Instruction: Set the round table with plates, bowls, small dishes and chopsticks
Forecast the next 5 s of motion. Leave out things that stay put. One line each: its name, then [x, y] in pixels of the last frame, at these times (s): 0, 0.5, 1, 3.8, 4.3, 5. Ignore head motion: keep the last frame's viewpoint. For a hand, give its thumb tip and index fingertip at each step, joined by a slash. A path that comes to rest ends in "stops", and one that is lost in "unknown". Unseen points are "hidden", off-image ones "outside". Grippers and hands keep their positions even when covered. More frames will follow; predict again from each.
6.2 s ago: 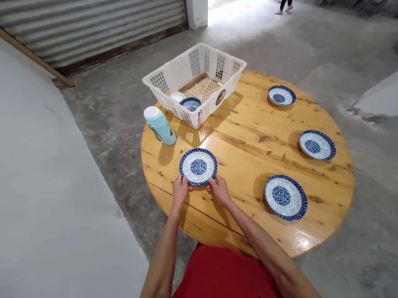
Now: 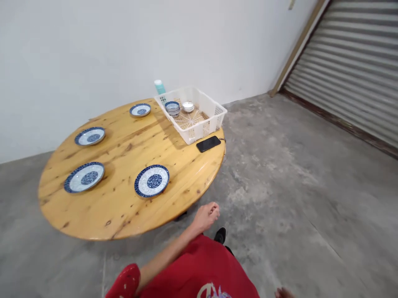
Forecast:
blue and white patterned bowl: [172, 107] [172, 107] [172, 107] [148, 99] [134, 136] [130, 141]
left hand: [218, 209]/[220, 213] [208, 188]/[209, 192] [185, 153]/[187, 154] unknown

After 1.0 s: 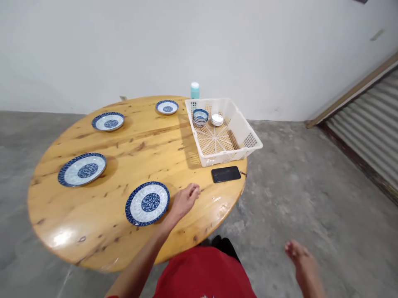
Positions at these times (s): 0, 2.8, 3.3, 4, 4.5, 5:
blue and white patterned bowl: [200, 115] [178, 106] [149, 141] [143, 142] stops
right hand: [293, 239]/[293, 244] [183, 108]/[182, 108] [157, 141]/[155, 141] [149, 144]/[149, 143] [148, 141]/[149, 143] [158, 139]/[160, 138]

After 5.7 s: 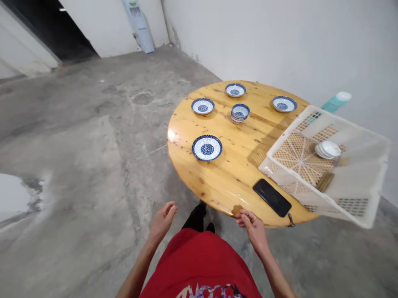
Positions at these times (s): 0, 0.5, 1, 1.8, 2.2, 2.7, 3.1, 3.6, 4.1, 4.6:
blue and white patterned bowl: [240, 111] [240, 111] [240, 111] [240, 111] [240, 111] [240, 111] [240, 111] [241, 110] [232, 113] [207, 144]
left hand: [176, 205]/[176, 205] [166, 206]/[170, 204] [96, 205]/[105, 205] [145, 133]/[150, 137] [173, 116]/[175, 121] unknown
right hand: [240, 213]/[239, 212] [218, 228]/[219, 227] [153, 201]/[159, 202] [166, 143]/[165, 145] [183, 134]/[183, 135] [225, 117]/[226, 119] unknown

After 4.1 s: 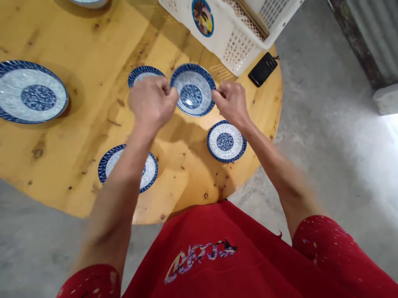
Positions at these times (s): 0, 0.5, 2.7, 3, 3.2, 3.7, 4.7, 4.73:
blue and white patterned bowl: [193, 89] [230, 139] [229, 142] stops
blue and white patterned bowl: [146, 76] [146, 76] [141, 81] [124, 120] [118, 155] [126, 172] [130, 172] [130, 172]
left hand: [173, 93]/[172, 99] [217, 138]/[215, 142] [119, 88]/[123, 91] [98, 129]/[99, 138] [96, 166]/[95, 175] [110, 184]/[111, 189] [128, 254]/[138, 252] [131, 256]/[141, 254]
right hand: [215, 93]/[220, 101] [244, 140]/[245, 146] unknown

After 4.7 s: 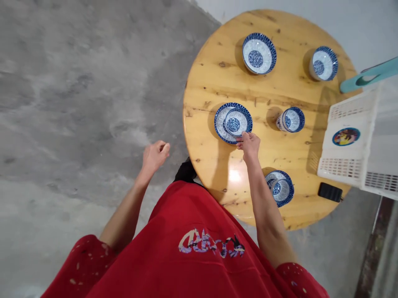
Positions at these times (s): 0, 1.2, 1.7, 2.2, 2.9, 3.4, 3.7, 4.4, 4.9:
left hand: [168, 146]/[168, 153] [106, 117]/[110, 126] [131, 81]/[133, 91] [140, 4]/[140, 21] outside outside outside [276, 18]/[267, 25] [284, 45]/[277, 47]
right hand: [242, 131]/[242, 136] [209, 134]/[212, 132] [170, 100]/[171, 101] [177, 49]/[174, 47] [196, 30]/[196, 30] [197, 2]/[198, 2] [235, 29]/[235, 34] unknown

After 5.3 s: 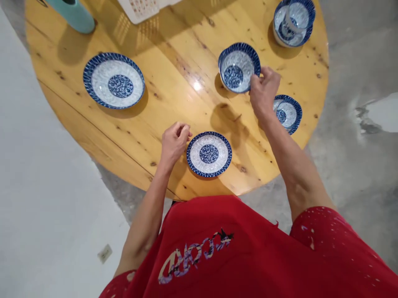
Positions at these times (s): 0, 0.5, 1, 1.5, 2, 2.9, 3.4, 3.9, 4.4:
blue and white patterned bowl: hidden [231, 65] [231, 65] [231, 65] [231, 65] [231, 65] [221, 84] [168, 97] [107, 80]
left hand: [188, 126]/[191, 129] [201, 146]/[203, 148] [200, 148]/[203, 149] [201, 146]/[204, 147] [201, 145]/[204, 146] [194, 116]/[196, 121] [206, 98]/[205, 96] [162, 103]/[165, 108] [88, 85]/[95, 92]

